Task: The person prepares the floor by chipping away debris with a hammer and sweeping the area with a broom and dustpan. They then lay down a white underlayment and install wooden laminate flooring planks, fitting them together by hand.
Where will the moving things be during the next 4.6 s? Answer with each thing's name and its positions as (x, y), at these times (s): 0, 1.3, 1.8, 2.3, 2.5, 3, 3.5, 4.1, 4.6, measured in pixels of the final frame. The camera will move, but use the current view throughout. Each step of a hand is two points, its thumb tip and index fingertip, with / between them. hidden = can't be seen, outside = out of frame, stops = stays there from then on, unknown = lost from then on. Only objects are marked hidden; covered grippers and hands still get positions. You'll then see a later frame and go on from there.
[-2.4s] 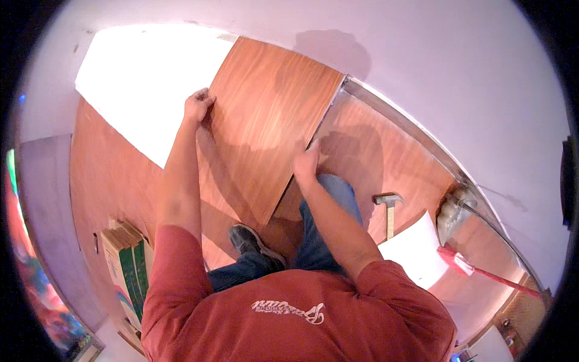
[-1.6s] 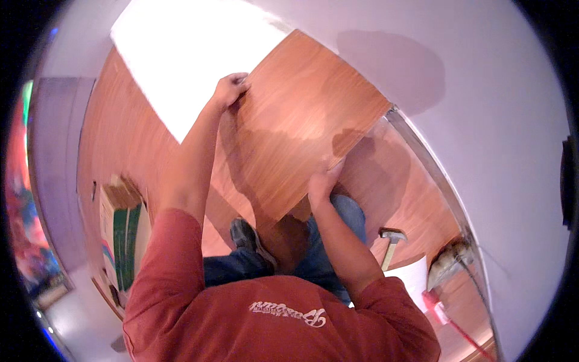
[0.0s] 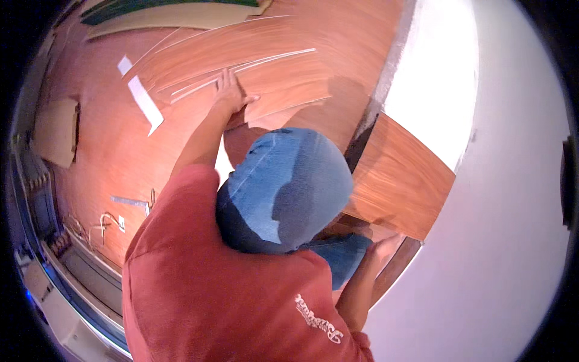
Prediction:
wide wood laminate panel: (398, 181) (388, 191) stops
wood laminate plank: (262, 88) (247, 92) (398, 57) (430, 135) (430, 137) (429, 136) (429, 136) (427, 131) (425, 132)
left hand: (257, 97)/(229, 70) (232, 92)/(220, 83) (395, 39)/(388, 32) (441, 121)/(432, 109) (441, 123)/(432, 110) (439, 121)/(430, 108) (439, 121)/(431, 108) (440, 122)/(434, 106) (441, 120)/(439, 113)
right hand: (402, 235)/(400, 226) (412, 162)/(425, 157) (411, 160)/(422, 155) stops

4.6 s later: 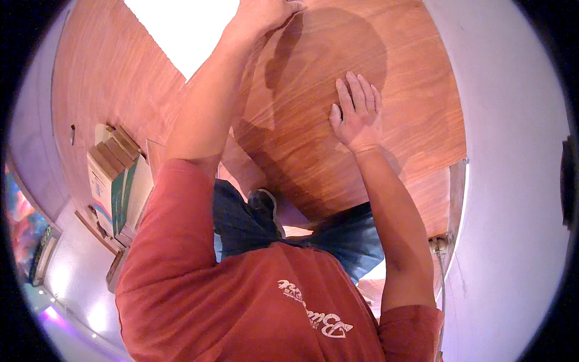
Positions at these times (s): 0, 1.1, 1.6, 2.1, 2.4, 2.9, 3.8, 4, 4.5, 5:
wood laminate plank: (303, 50) (256, 74) (263, 72) (242, 91) (273, 64) (285, 46) (167, 176) (166, 174) (169, 183) (169, 183)
wood laminate plank: hidden (209, 177) (209, 177) (209, 177) (209, 177) (209, 177) (209, 177) (209, 177) (209, 173) (220, 168)
left hand: (297, 3)/(285, 0) (188, 49)/(188, 38) (197, 84)/(214, 72) (194, 77)/(179, 62) (260, 39)/(246, 22) (297, 2)/(280, 7) (150, 185)/(155, 189) (149, 184)/(148, 185) (213, 181)/(187, 181) (222, 189)/(209, 185)
right hand: (335, 105)/(338, 80) (346, 101)/(349, 78) (347, 101)/(353, 77) (351, 99)/(354, 76) (352, 102)/(354, 78) (348, 100)/(349, 77) (359, 86)/(365, 63) (362, 86)/(367, 64) (358, 92)/(360, 69) (355, 89)/(358, 68)

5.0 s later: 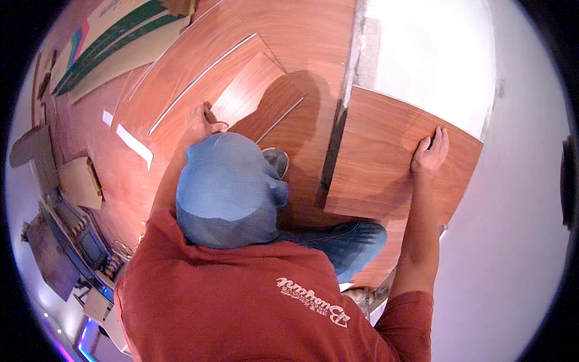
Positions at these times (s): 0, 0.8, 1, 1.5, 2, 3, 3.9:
wood laminate plank: (237, 104) (288, 6) (397, 6) (429, 80) (431, 89) (430, 95) (430, 96)
left hand: (224, 124)/(210, 111) (195, 30)/(207, 22) outside/(341, 0) (423, 83)/(426, 90) (446, 70)/(440, 48) stops
right hand: (429, 137)/(440, 128) (428, 139)/(438, 130) (424, 136)/(435, 128) (419, 137)/(432, 127) (415, 136)/(428, 127) stops

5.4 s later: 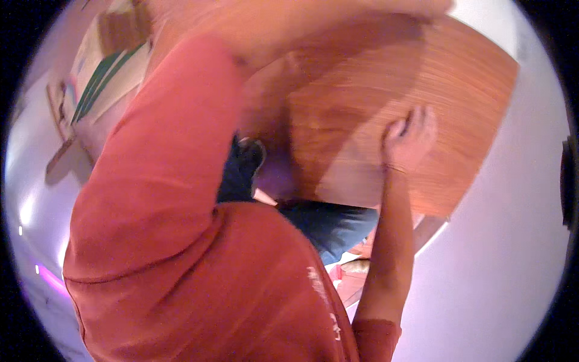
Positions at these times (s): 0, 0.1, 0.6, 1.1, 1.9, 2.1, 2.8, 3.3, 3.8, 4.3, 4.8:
wood laminate plank: (407, 68) (399, 50) (385, 53) (380, 56) (384, 58) stops
wood laminate plank: (197, 89) (197, 89) (197, 89) (197, 89) (202, 107) (200, 108) (214, 106) (170, 77) outside outside outside
left hand: (432, 19)/(423, 10) (413, 3)/outside (442, 28)/(440, 13) (432, 40)/(432, 30) (190, 126)/(169, 115) (200, 128)/(173, 110) (203, 133)/(190, 121) (142, 95)/(150, 98) outside outside outside
right hand: (403, 119)/(417, 106) (396, 120)/(409, 105) (380, 122)/(397, 105) (383, 120)/(398, 105) (408, 121)/(424, 109) (379, 113)/(399, 99) (403, 53)/(425, 40) (381, 59)/(403, 45) (372, 60)/(393, 44) stops

